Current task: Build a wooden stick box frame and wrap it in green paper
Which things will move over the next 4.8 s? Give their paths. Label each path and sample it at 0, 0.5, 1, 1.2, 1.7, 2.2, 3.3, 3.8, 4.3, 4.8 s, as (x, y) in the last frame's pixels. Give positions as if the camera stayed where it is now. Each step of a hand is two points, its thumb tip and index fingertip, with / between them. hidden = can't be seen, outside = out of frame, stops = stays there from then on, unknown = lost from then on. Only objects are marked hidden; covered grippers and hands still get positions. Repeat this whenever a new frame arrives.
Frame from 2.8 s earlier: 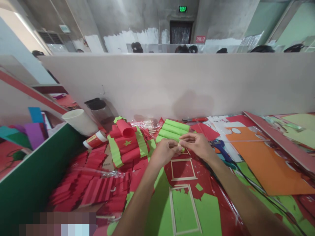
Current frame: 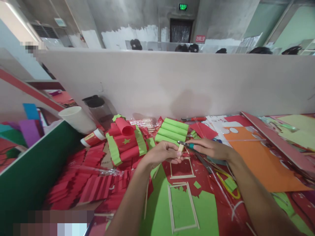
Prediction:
teal-handled cutting pliers: (191, 146) (196, 147) (195, 149) (195, 148) (195, 149) (194, 151) (192, 151) (189, 149) (180, 149) (182, 145)
bunch of short wooden sticks: (181, 149) (183, 151) (183, 152) (182, 152) (182, 152) (181, 154) (180, 154) (176, 150) (170, 149) (168, 148)
left hand: (185, 156)/(183, 156) (186, 156)/(187, 157) (185, 159)/(187, 159) (185, 158)/(186, 159) (184, 157)/(185, 158) (183, 159)/(184, 160) (181, 159)/(183, 159) (177, 156)/(178, 156) (171, 156)/(173, 156) (171, 153)/(172, 154)
right hand: (194, 149)/(185, 143) (197, 149)/(187, 143) (199, 152)/(188, 145) (197, 151)/(187, 144) (198, 152)/(187, 144) (197, 154)/(186, 146) (195, 154)/(185, 147) (191, 152)/(181, 145) (180, 151)/(175, 151) (181, 147)/(179, 150)

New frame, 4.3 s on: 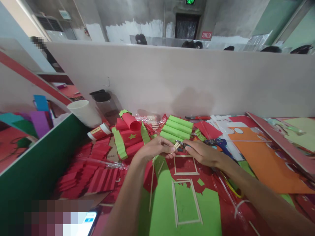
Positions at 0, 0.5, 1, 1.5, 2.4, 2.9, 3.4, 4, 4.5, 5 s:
teal-handled cutting pliers: (186, 147) (187, 142) (202, 152) hidden hidden hidden hidden hidden (219, 167) (219, 167)
bunch of short wooden sticks: (176, 146) (174, 145) (174, 146) (178, 147) (182, 141) (185, 143) (184, 142) (184, 143) (188, 139) (187, 140)
left hand: (177, 152)/(178, 152) (178, 150)/(178, 151) (178, 151)/(176, 153) (182, 152)/(179, 153) (181, 147)/(181, 132) (183, 149)/(186, 135) (185, 149)/(186, 134) (183, 149)/(184, 137) (165, 144)/(164, 141) unknown
right hand: (186, 148)/(180, 148) (187, 144)/(184, 148) (200, 156)/(200, 147) (188, 147)/(186, 141) (181, 138)/(179, 132) (184, 140)/(182, 130) (184, 139)/(183, 130) (182, 140)/(180, 132) (186, 137)/(185, 132) (185, 140)/(183, 134)

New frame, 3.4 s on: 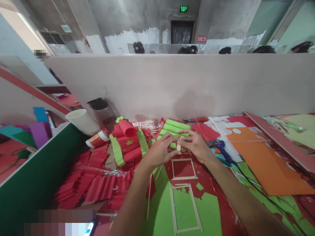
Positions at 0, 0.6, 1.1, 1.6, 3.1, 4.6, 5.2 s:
bunch of short wooden sticks: (179, 146) (178, 148) (182, 143) (181, 144) (180, 146) (183, 172) (183, 172)
long wooden stick: (149, 193) (149, 193) (149, 193) (149, 193) (177, 167) (194, 136) (198, 128)
left hand: (181, 153)/(182, 138) (179, 153)/(179, 141) (162, 148)/(161, 145) unknown
right hand: (179, 143)/(179, 133) (177, 144)/(176, 136) (181, 140)/(181, 136) (180, 144)/(179, 138) (179, 143)/(180, 135) (182, 135)/(182, 133) (187, 137)/(185, 136)

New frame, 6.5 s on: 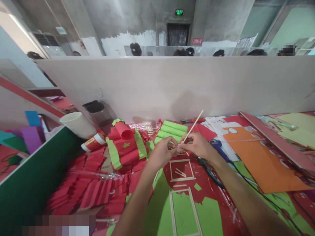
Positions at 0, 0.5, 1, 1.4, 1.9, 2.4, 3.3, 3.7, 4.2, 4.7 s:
teal-handled cutting pliers: (206, 168) (206, 168) (206, 168) (206, 168) (206, 168) (206, 164) (196, 148) (185, 146) (184, 146) (183, 146)
long wooden stick: (191, 128) (188, 130) (188, 129) (186, 129) (178, 130) (176, 131) (172, 128) (174, 128) (176, 131) (176, 132)
left hand: (182, 150)/(178, 147) (183, 150)/(182, 153) (184, 150)/(183, 153) (183, 149)/(182, 153) (178, 148)/(176, 152) (177, 148)/(175, 152) (173, 147)/(173, 150) (175, 147)/(174, 151) (178, 149)/(176, 153) (176, 150)/(175, 153)
right hand: (178, 146)/(180, 144) (179, 147)/(179, 144) (179, 147)/(179, 144) (178, 146)/(178, 142) (186, 148)/(185, 144) (205, 172)/(210, 162) (198, 153)/(194, 145) (190, 152)/(183, 144) (188, 152)/(181, 146) (186, 151)/(181, 148)

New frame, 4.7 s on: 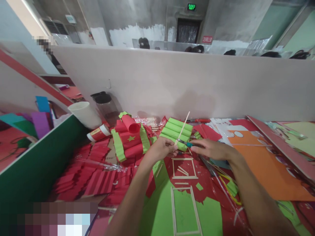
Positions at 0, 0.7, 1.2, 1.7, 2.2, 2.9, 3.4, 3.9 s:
teal-handled cutting pliers: (190, 145) (191, 146) (195, 145) (185, 147) (181, 153) (200, 153) (213, 165) (285, 232)
long wooden stick: (182, 130) (184, 131) (184, 131) (176, 132) (175, 132) (171, 126) (179, 133) (199, 148)
left hand: (181, 148)/(179, 151) (180, 148)/(178, 153) (169, 163)/(166, 167) (177, 150)/(182, 136) (172, 152)/(179, 139) (168, 149)/(173, 139) (175, 155)/(180, 151) (187, 169)/(190, 168)
right hand: (192, 150)/(186, 146) (194, 151)/(189, 149) (198, 149)/(190, 141) (185, 152)/(182, 146) (178, 156)/(179, 154) (197, 156)/(198, 149) (206, 166)/(210, 159) (192, 156)/(189, 154)

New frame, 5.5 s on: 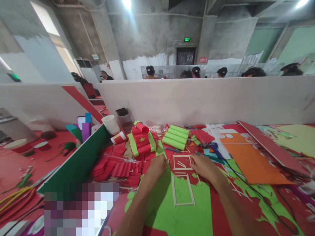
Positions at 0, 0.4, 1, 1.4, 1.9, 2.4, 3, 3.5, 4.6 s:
bunch of short wooden sticks: (182, 165) (180, 164) (179, 164) (180, 162) (184, 157) hidden hidden hidden hidden
left hand: (166, 164)/(164, 164) (168, 165)/(166, 167) (166, 165)/(164, 167) (167, 162)/(169, 160) (169, 161)/(170, 161) (158, 154)/(159, 156) (154, 154)/(156, 153) (168, 158)/(168, 155) (175, 171)/(176, 155)
right hand: (192, 164)/(192, 164) (181, 164)/(182, 164) (182, 164)/(181, 164) (182, 162)/(182, 163) (187, 159)/(184, 158) (188, 152)/(187, 154) (191, 154)/(192, 157) stops

